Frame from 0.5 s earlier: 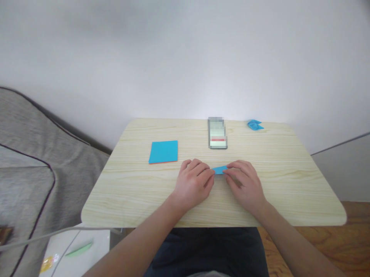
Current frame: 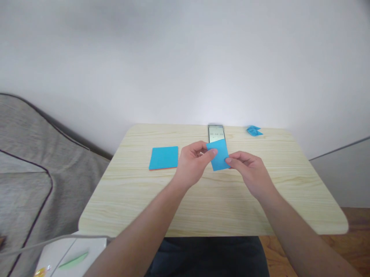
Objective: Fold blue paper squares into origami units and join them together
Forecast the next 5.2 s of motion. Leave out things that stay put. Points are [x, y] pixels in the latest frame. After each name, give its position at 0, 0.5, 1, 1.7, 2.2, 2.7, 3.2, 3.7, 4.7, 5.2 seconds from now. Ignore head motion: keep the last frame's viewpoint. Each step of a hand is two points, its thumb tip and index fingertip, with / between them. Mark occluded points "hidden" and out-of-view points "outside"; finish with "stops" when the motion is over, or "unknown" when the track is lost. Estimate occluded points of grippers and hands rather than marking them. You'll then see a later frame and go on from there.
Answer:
folded blue paper sheet: [219, 155] [227, 107] [221, 105] [221, 106] [227, 110] [226, 118] [226, 114] [225, 113] [229, 106] [230, 107]
left hand: [218, 150]/[214, 156] [229, 98]/[223, 106] [220, 96]/[212, 108] [226, 100]/[222, 107] [230, 99]/[236, 107] [234, 104]/[232, 110] [232, 102]/[228, 106] [232, 100]/[229, 103] [237, 108]/[227, 118] [235, 111]/[221, 125]
right hand: [224, 159]/[225, 161] [236, 105]/[233, 112] [232, 113]/[231, 99] [231, 112]/[229, 112] [235, 108]/[239, 108] [234, 114]/[237, 109] [235, 111]/[232, 113] [234, 112]/[232, 105] [242, 100]/[240, 99] [240, 101]/[239, 98]

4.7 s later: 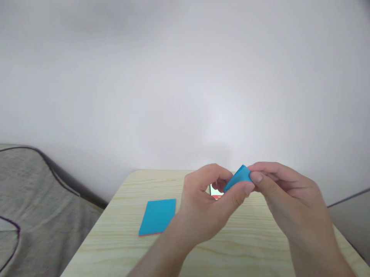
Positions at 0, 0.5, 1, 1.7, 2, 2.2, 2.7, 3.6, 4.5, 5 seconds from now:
folded blue paper sheet: [239, 178] [241, 179] [241, 186] [240, 179] [240, 179] [240, 181] [239, 185] [233, 171] [236, 163] [244, 172]
left hand: [250, 186]/[240, 192] [247, 186]/[233, 200] [239, 184]/[244, 181] [233, 180]/[234, 177] [233, 181]/[236, 178] [234, 181]/[235, 179] [237, 176]/[234, 189] [229, 166]/[226, 175] [231, 170]/[231, 167] [233, 177]/[237, 163]
right hand: [253, 174]/[249, 170] [250, 175]/[249, 170] [248, 183]/[244, 178] [249, 178]/[247, 175] [250, 183]/[249, 179] [249, 183]/[249, 181] [245, 181]/[239, 181] [242, 183]/[238, 191] [243, 175]/[239, 183] [254, 167]/[253, 172]

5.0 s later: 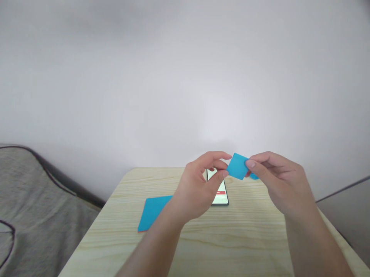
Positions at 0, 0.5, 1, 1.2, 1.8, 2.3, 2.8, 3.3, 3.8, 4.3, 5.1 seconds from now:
folded blue paper sheet: [238, 166] [237, 165] [234, 164] [234, 165] [234, 171] [241, 164] [235, 221] [231, 256] [230, 258] [231, 253] [231, 251]
left hand: [228, 171]/[232, 158] [226, 169]/[226, 159] [223, 166]/[225, 164] [222, 166]/[224, 164] [220, 167]/[227, 163] [233, 176]/[245, 177] [225, 233]/[235, 234] [224, 275]/[229, 275] [220, 272]/[227, 273] [224, 264]/[224, 264] [221, 258]/[221, 261]
right hand: [248, 161]/[247, 167] [247, 164]/[247, 168] [243, 167]/[240, 169] [244, 166]/[239, 168] [238, 172]/[235, 169] [242, 167]/[248, 173] [239, 219]/[236, 203] [241, 264]/[236, 259] outside [239, 272]/[238, 273] [236, 267]/[238, 270]

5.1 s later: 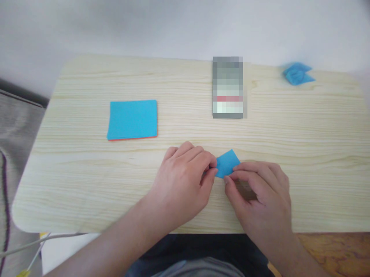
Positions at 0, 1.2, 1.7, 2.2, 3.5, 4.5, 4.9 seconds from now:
folded blue paper sheet: [227, 164] [224, 165] [225, 167] [227, 177] [218, 171] stops
left hand: [212, 170]/[212, 171] [205, 170]/[213, 168] [211, 174]/[216, 171] [214, 175]/[217, 169] [202, 189]/[212, 192] [215, 182]/[220, 179] [216, 182]/[217, 181]
right hand: [230, 177]/[232, 180] [232, 178]/[223, 174] [229, 189]/[222, 178] [243, 188]/[230, 184] [225, 177]/[228, 176] [226, 173]/[227, 172] [224, 172]/[227, 171]

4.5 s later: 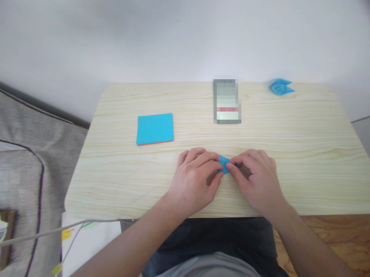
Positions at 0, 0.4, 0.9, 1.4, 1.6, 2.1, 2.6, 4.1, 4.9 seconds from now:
folded blue paper sheet: [224, 164] [223, 164] [224, 164] [225, 164] [227, 164] [227, 164] [230, 164] [235, 164] [235, 165]
left hand: [221, 172]/[225, 170] [222, 171]/[223, 172] [222, 171]/[223, 172] [222, 172]/[222, 172] [221, 172]/[223, 171] [222, 177]/[229, 174] [216, 170]/[229, 173] [234, 160]/[232, 153] [237, 177]/[235, 165]
right hand: [230, 166]/[230, 165] [228, 165]/[230, 165] [230, 163]/[235, 161] [232, 165]/[241, 161] [237, 166]/[243, 161] [239, 168]/[243, 161] [234, 173]/[235, 152] [247, 172]/[243, 166] [239, 176]/[238, 165]

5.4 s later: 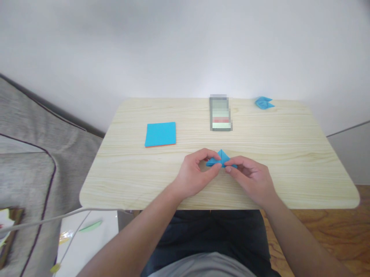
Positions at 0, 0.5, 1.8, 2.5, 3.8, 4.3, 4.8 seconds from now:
left hand: [220, 165]/[220, 161] [217, 169]/[217, 168] [218, 167]/[218, 169] [216, 166]/[213, 168] [207, 173]/[215, 164] [216, 169]/[220, 167] [215, 170]/[218, 170]
right hand: [227, 168]/[225, 165] [227, 167]/[224, 168] [230, 165]/[229, 167] [229, 164]/[233, 167] [232, 164]/[230, 163] [235, 163]/[231, 163] [231, 165]/[232, 167]

